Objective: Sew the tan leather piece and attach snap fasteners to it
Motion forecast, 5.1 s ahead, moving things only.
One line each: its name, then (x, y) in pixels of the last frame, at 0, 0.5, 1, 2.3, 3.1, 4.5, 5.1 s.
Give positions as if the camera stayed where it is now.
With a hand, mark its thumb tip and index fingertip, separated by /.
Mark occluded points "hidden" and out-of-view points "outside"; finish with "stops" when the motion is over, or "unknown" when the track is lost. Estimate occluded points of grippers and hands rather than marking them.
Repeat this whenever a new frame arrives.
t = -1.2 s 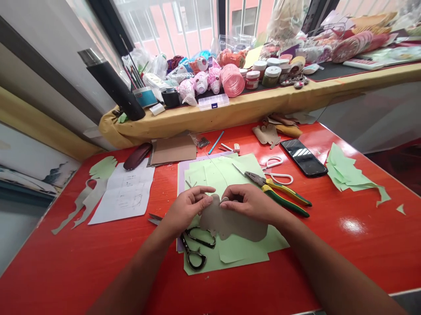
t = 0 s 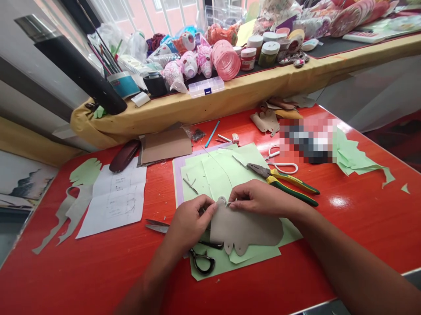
left hand: (218, 203)/(215, 212) (218, 200)/(215, 208) (217, 200)/(216, 199) (218, 198)/(218, 198) (217, 198)/(219, 201) stops
right hand: (231, 206)/(233, 208) (230, 199)/(233, 205) (231, 198)/(236, 205) (226, 197)/(226, 198) stops

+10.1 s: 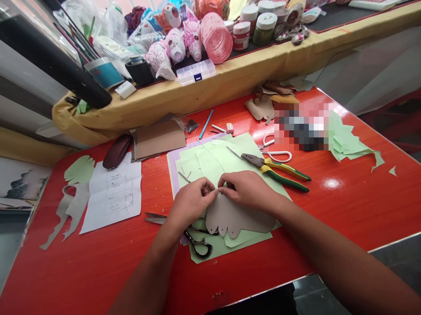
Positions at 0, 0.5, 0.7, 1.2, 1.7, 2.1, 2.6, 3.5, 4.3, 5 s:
thin metal setter rod: (184, 177) (184, 177) (184, 177) (184, 177) (184, 177) (184, 177) (187, 180) (193, 180) (210, 188) (211, 189)
left hand: (216, 192)/(214, 193) (216, 191)/(213, 194) (216, 192)/(214, 194) (216, 192)/(214, 194) (217, 192)/(214, 195) (216, 193)/(214, 195) (189, 172)/(180, 182) (197, 177)/(195, 172) (212, 188)/(216, 188) (211, 189)/(216, 190)

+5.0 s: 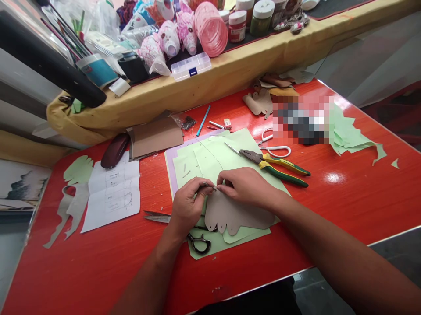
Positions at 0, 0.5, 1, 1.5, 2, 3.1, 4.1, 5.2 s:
yellow and green pliers: (266, 162) (266, 162) (266, 162) (266, 162) (266, 162) (266, 162) (274, 183) (233, 194)
left hand: (209, 186)/(214, 187) (209, 187)/(215, 189) (211, 187)/(218, 190) (211, 186)/(220, 190) (210, 186)/(218, 189) (209, 187)/(217, 192) (209, 191)/(217, 193) (215, 189)/(221, 195)
right hand: (221, 186)/(221, 187) (221, 185)/(221, 187) (220, 186)/(221, 187) (219, 186)/(221, 187) (219, 185)/(219, 187) (231, 174)/(230, 173) (270, 187)/(270, 185) (232, 211)/(220, 179)

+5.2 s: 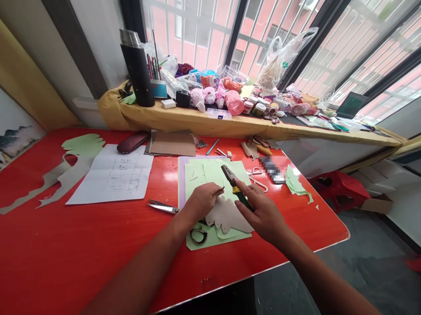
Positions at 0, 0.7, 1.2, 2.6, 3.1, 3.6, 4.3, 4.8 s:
yellow and green pliers: (238, 192) (251, 178) (235, 199) (233, 198) (232, 198) (238, 197) (260, 162) (247, 197)
right hand: (237, 201)/(233, 180) (245, 191)/(243, 167) (237, 208)/(231, 186) (234, 207)/(228, 185) (237, 207)/(230, 184) (240, 207)/(234, 184) (250, 179)/(249, 152) (246, 206)/(241, 183)

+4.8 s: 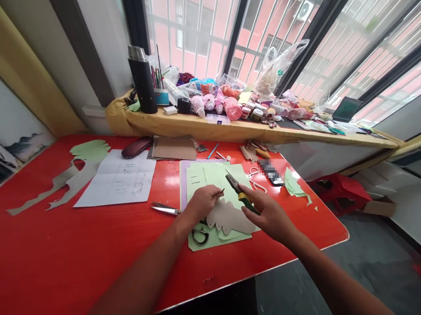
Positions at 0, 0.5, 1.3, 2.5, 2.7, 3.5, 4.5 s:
yellow and green pliers: (243, 197) (229, 195) (256, 197) (249, 184) stops
thin metal setter rod: (220, 192) (218, 194) (219, 192) (216, 189) (215, 187) (196, 179) (197, 174)
left hand: (220, 193)/(222, 198) (219, 193)/(225, 195) (219, 194)/(222, 199) (217, 189)/(220, 194) (217, 186)/(219, 189) (199, 180)/(199, 177) (198, 171)/(193, 175)
right hand: (243, 205)/(237, 184) (233, 204)/(223, 184) (254, 205)/(252, 186) (219, 187)/(215, 187) (223, 188)/(219, 189) (219, 195)/(215, 193) (224, 182)/(222, 183)

